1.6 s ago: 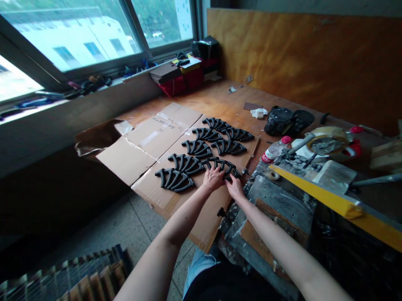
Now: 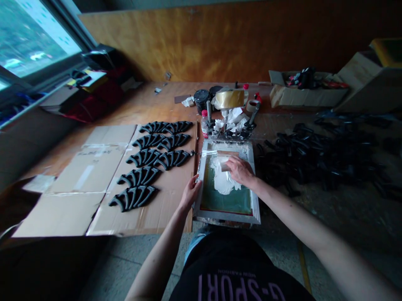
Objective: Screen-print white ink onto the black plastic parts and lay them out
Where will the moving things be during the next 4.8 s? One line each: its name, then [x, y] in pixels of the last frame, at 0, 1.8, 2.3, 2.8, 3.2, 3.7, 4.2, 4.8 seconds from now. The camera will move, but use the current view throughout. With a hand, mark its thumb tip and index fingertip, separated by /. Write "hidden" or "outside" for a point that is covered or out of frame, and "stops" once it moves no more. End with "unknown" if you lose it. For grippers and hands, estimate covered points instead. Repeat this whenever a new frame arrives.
aluminium screen-printing frame with yellow edge: [227, 182] [230, 140] [230, 140] [232, 182] [227, 181] [227, 181] [248, 137] [247, 136]
ink-covered squeegee: [226, 162] [231, 123] [231, 123] [231, 123] [226, 170] [229, 185] [230, 151] [231, 120]
curved black plastic part: hidden [203, 178] [182, 180] stops
curved black plastic part: hidden hidden [239, 174] hidden hidden hidden [231, 180] [173, 182]
left hand: [201, 181]/[199, 176] [206, 179]/[207, 186] unknown
right hand: [229, 167]/[226, 168] [243, 175]/[240, 175] [244, 175]/[238, 172] [259, 162]/[254, 159] [229, 176]/[227, 176] [227, 186]/[224, 185] [252, 156]/[255, 158] [265, 180]/[259, 177]

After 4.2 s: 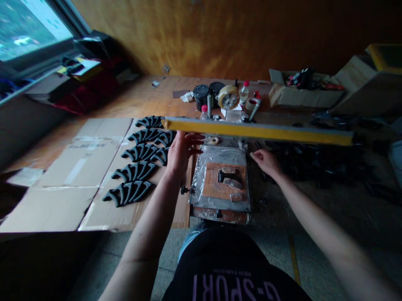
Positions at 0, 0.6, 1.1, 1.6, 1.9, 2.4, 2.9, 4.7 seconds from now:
aluminium screen-printing frame with yellow edge: [251, 131] [251, 129] [251, 129] [230, 178] [225, 176] [225, 177] [234, 165] [230, 180]
ink-covered squeegee: [230, 148] [231, 116] [231, 116] [231, 116] [225, 155] [227, 183] [230, 131] [230, 131]
curved black plastic part: [229, 176] [171, 178] stops
curved black plastic part: hidden hidden [230, 178] hidden hidden hidden hidden [168, 183]
left hand: [177, 128]/[194, 131] [179, 175]/[182, 184] [181, 160]/[181, 170] [191, 164]/[197, 162] [201, 179]/[197, 172] [200, 178]/[198, 173] [181, 147]/[194, 149] [188, 165]/[197, 165]
right hand: [252, 153]/[254, 155] [263, 177]/[257, 174] [231, 178]/[230, 174] unknown

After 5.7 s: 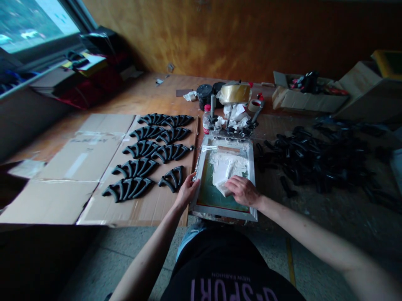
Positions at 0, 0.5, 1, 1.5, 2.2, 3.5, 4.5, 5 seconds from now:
aluminium screen-printing frame with yellow edge: [225, 177] [241, 153] [253, 129] [253, 129] [231, 178] [231, 175] [249, 118] [249, 118]
ink-covered squeegee: [226, 186] [232, 139] stops
curved black plastic part: hidden [230, 178] [208, 184] [163, 187] [159, 188] [159, 188] [159, 188] [154, 201]
curved black plastic part: [287, 187] [287, 187] [287, 187] [277, 182] hidden hidden [219, 178] [166, 175]
left hand: [199, 179]/[196, 174] [178, 136]/[194, 137] [214, 183]/[219, 191] [171, 187]/[170, 198] [189, 161]/[196, 162] [185, 156]/[195, 158] [215, 189]/[221, 192] [159, 197]/[169, 201]
right hand: [228, 187]/[224, 187] [264, 143]/[262, 143] [222, 187]/[219, 187] [282, 183]/[275, 180] unknown

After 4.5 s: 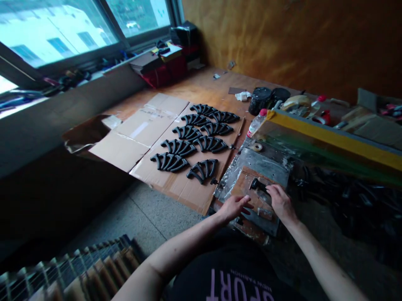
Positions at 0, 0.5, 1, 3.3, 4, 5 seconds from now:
curved black plastic part: [214, 167] [214, 167] [202, 171] hidden [214, 159] [214, 159]
curved black plastic part: [208, 168] [208, 168] [198, 174] hidden [209, 158] [209, 158]
curved black plastic part: [202, 171] [202, 171] [194, 177] hidden [204, 159] [204, 159]
curved black plastic part: [195, 175] [189, 181] [190, 180] hidden [197, 160] [197, 160]
curved black plastic part: [261, 187] [212, 164] [213, 161] hidden [219, 160] [219, 160]
handful of black plastic parts: hidden hidden hidden [328, 192] [337, 223] [331, 222]
left hand: [251, 196]/[253, 201] [193, 179]/[199, 186] [192, 178]/[199, 189] unknown
right hand: [271, 192]/[265, 189] [213, 171]/[212, 171] [210, 168]/[215, 166] [330, 182]/[329, 176] [341, 204]/[332, 194] [253, 190]/[253, 177]

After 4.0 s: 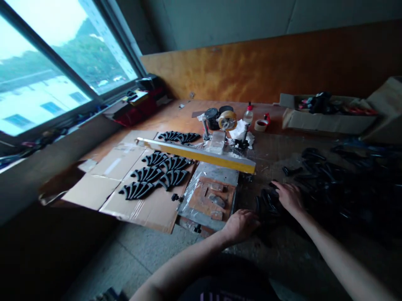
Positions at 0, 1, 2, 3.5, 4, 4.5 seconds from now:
aluminium screen-printing frame with yellow edge: [198, 156] [198, 156] [208, 193] [203, 149] [203, 149] [201, 194]
ink-covered squeegee: [217, 142] hidden [206, 200] hidden hidden [216, 160]
handful of black plastic parts: [268, 206] [255, 205] [255, 205] [255, 205] [255, 205] hidden
curved black plastic part: hidden [191, 190] hidden [160, 197] [133, 205] [133, 205]
left hand: [258, 224]/[259, 219] [158, 152]/[171, 150] [183, 190]/[186, 186] [172, 198]/[173, 209] [166, 174]/[172, 176] [165, 179]/[177, 179]
right hand: [279, 189]/[272, 182] [200, 195]/[200, 184] [210, 200]/[205, 203] [232, 198]/[234, 193] [222, 193]/[218, 188] [235, 187]/[235, 182]

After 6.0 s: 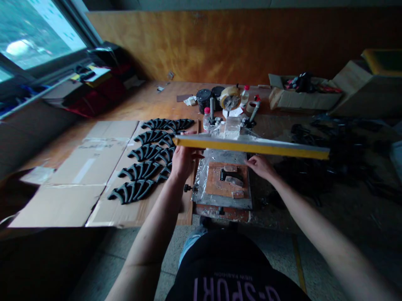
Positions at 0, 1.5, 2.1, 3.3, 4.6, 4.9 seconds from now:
aluminium screen-printing frame with yellow edge: [245, 144] [252, 123] [233, 174] [230, 176] [248, 122] [248, 122]
ink-covered squeegee: [232, 127] [232, 127] [232, 127] [229, 149] hidden hidden
curved black plastic part: [231, 176] [171, 201] stops
curved black plastic part: hidden [262, 160] hidden hidden hidden [168, 206]
curved black plastic part: hidden hidden hidden hidden [279, 173] [236, 170]
left hand: [181, 131]/[195, 133] [170, 184]/[172, 190] [189, 164]/[197, 166] [198, 174]/[196, 169] unknown
right hand: [251, 157]/[252, 162] [266, 164]/[262, 158] [255, 159]/[253, 159] [228, 151]/[226, 137] [282, 164]/[279, 164] [244, 165]/[245, 164]

